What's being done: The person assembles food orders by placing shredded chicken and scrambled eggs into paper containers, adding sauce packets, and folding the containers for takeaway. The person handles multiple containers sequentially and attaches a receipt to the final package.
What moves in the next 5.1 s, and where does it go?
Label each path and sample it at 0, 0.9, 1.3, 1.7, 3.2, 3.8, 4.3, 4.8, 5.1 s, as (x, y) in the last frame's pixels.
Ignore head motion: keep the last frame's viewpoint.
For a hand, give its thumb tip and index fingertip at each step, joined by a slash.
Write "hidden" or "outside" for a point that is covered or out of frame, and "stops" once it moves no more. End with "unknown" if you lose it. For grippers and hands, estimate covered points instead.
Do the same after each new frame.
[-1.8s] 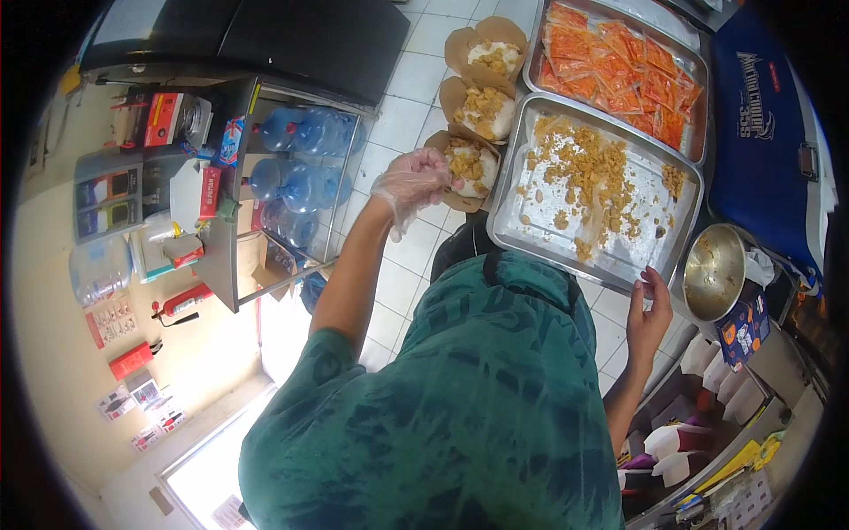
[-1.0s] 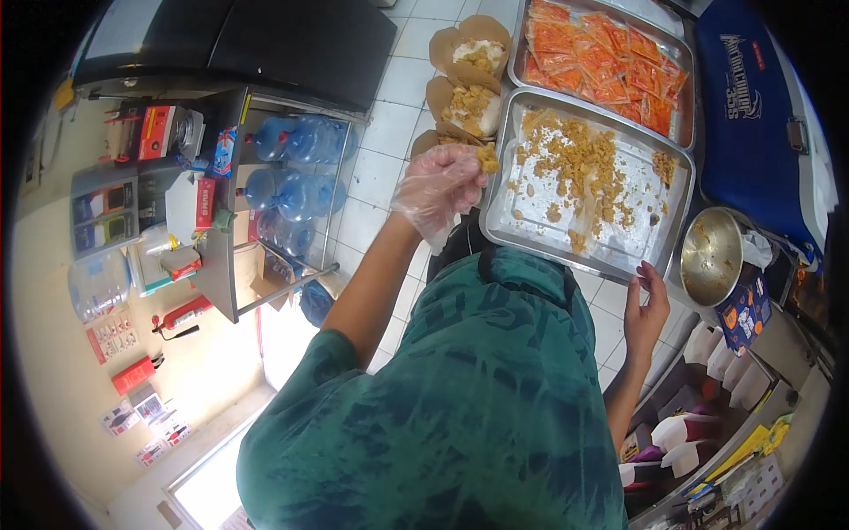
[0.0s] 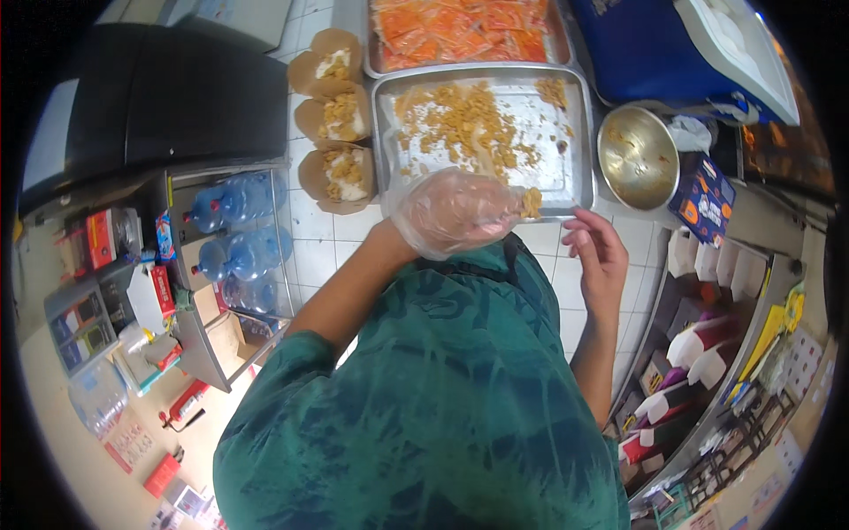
fried chicken piece: (531, 203) (518, 205) (522, 205) (552, 212) (563, 140) stops
left hand: (503, 221)/(516, 203) (511, 228)/(517, 204) (508, 221)/(512, 208) (528, 225)/(537, 215) (305, 188)/(310, 180) (444, 154)/(447, 145) (452, 151)/(456, 142) (326, 179)/(327, 160) (423, 140)/(424, 127)
right hand: (574, 234)/(574, 213) (527, 218)/(528, 189) (537, 216)/(537, 189) (547, 221)/(547, 197) (538, 190)/(539, 176) (569, 244)/(573, 233) (591, 244)/(593, 233) unknown

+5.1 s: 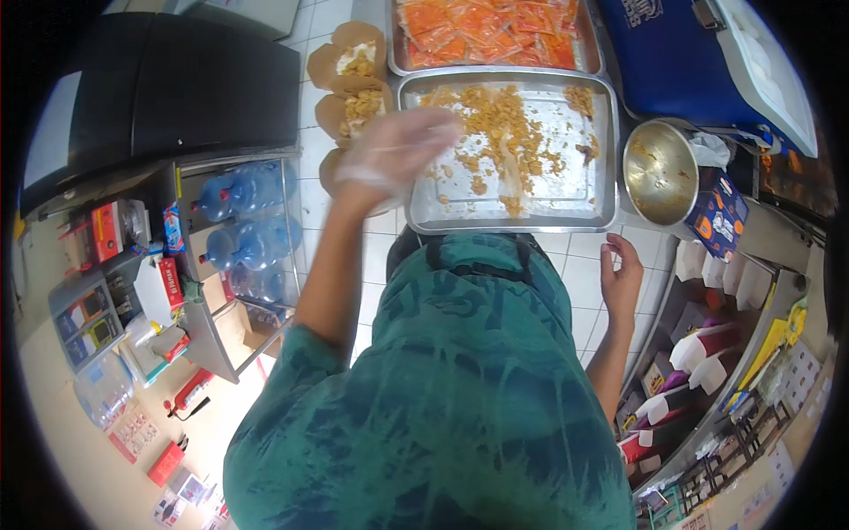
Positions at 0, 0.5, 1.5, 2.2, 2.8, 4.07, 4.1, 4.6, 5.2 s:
brown paper food container: (354, 109) (354, 109) (354, 109) (354, 109) (354, 109) (354, 109) (354, 109) (354, 109) (376, 116)
left hand: (454, 148)/(453, 133) (530, 167)/(532, 161) (323, 176)/(326, 170) (480, 166)/(483, 152) (450, 178)/(445, 171) (322, 66)/(310, 54) (311, 68)/(302, 58) (345, 84)/(341, 62) (364, 90)/(355, 88)
right hand: (606, 249)/(612, 237) (606, 274)/(611, 265) (599, 235)/(602, 223) (595, 240)/(600, 228) (591, 252)/(595, 241) (591, 239)/(596, 228) (589, 240)/(594, 229) (490, 225)/(494, 215) (405, 183)/(409, 177)

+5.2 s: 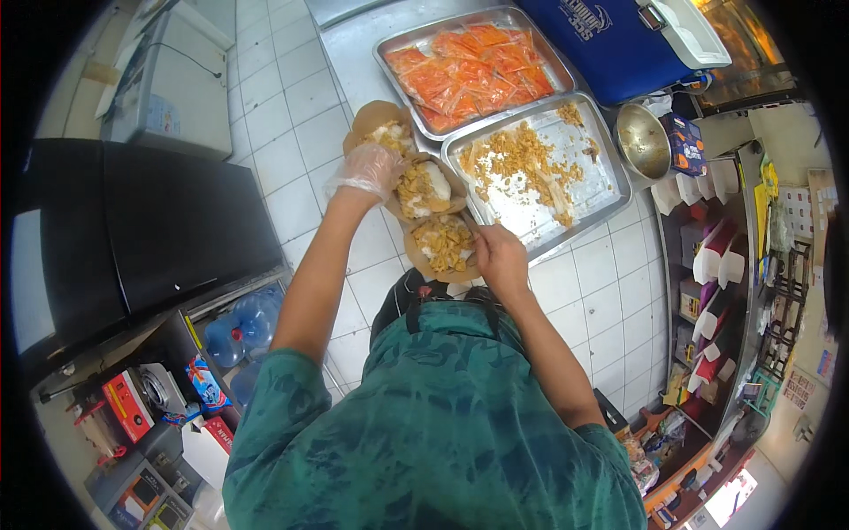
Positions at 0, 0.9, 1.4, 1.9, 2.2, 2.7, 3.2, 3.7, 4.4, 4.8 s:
brown paper food container: (443, 245) (628, 334) (678, 361) (727, 330) (757, 272) (753, 217) (755, 211) stops
brown paper food container: (427, 187) (492, 310) (657, 316) (724, 261) (738, 227) (737, 190) (736, 191) (746, 179) stops
brown paper food container: (381, 134) (421, 270) (663, 252) (728, 218) (743, 192) (742, 163) (742, 178) (755, 181) stops
left hand: (404, 165)/(388, 168) (476, 293)/(443, 300) (669, 289)/(661, 282) (729, 239)/(725, 237) (745, 213)/(743, 209) (746, 182)/(745, 177) (745, 188)/(745, 186) (769, 179)/(767, 175) (768, 191)/(763, 195) (760, 186)/(759, 193)
right hand: (480, 239)/(480, 232) (640, 329)/(639, 323) (677, 367)/(674, 367) (721, 342)/(715, 343) (754, 284)/(749, 285) (749, 232)/(746, 230) (751, 229)/(745, 228) (774, 201)/(772, 201) (767, 197)/(766, 200) (771, 192)/(770, 191)

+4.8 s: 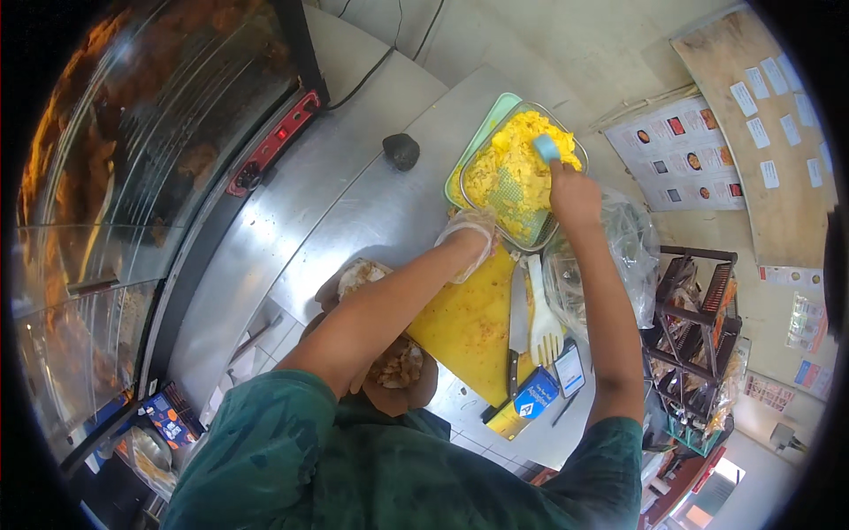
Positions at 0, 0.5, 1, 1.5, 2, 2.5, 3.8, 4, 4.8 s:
light blue measuring scoop: (547, 148) (513, 180) (516, 132) (517, 189) (516, 189) (527, 169) (520, 220) (517, 218) (546, 286)
left hand: (491, 210)/(494, 231) (492, 211)/(495, 225) (493, 211)/(494, 229) (494, 209)/(498, 230) (490, 208)/(493, 228) (490, 209)/(491, 227) (492, 209)/(492, 225) (503, 237)/(489, 249) (346, 275)/(352, 294)
right hand: (549, 191)/(548, 188) (526, 200)/(528, 201) (531, 174)/(532, 173) (536, 207)/(535, 206) (542, 213)/(539, 213) (548, 186)/(547, 186) (534, 235)/(536, 236) (533, 224)/(531, 228) (561, 314)/(545, 300)

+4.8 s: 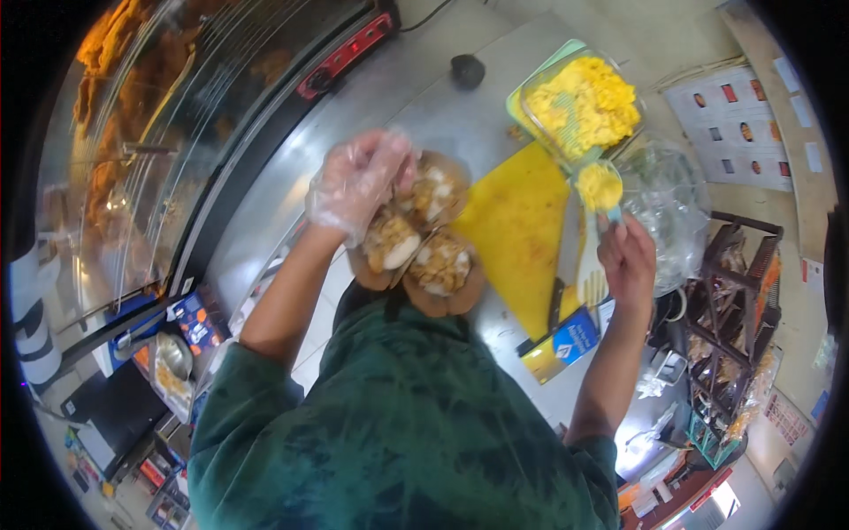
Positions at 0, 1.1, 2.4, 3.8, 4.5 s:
light blue measuring scoop: (600, 187) (609, 132) (561, 90) (577, 107) (453, 179)
left hand: (408, 141)/(411, 165) (536, 142)/(530, 160) (534, 123)/(532, 141) (490, 52)/(486, 65) (362, 164)/(364, 175)
right hand: (613, 226)/(598, 212) (615, 161)/(615, 157) (563, 110)/(564, 114) (595, 128)/(582, 126) (484, 207)/(477, 194)

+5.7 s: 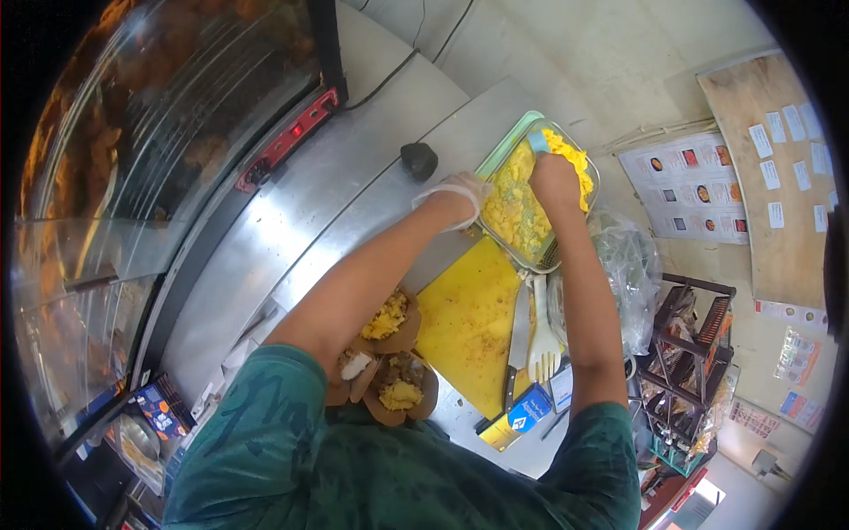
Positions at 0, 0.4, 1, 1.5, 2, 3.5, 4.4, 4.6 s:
light blue measuring scoop: (539, 142) (529, 164) (499, 213) (496, 217) (506, 214) (520, 181) stops
clear plastic bag of greens: (622, 276) (622, 276) (622, 276) (622, 276) (622, 276) (622, 276) (597, 272) (593, 245)
left hand: (483, 194)/(476, 194) (475, 206)/(470, 197) (478, 209)/(472, 203) (480, 215)/(472, 207) (505, 208)/(488, 196) (269, 315)/(274, 309) (304, 431)/(309, 433) (322, 438)/(324, 438)
right hand: (533, 177)/(536, 178) (530, 194)/(530, 194) (517, 224)/(510, 229) (507, 238)/(508, 239) (521, 223)/(510, 225) (550, 232)/(549, 228) (636, 270)/(634, 259) (610, 245)/(614, 237)

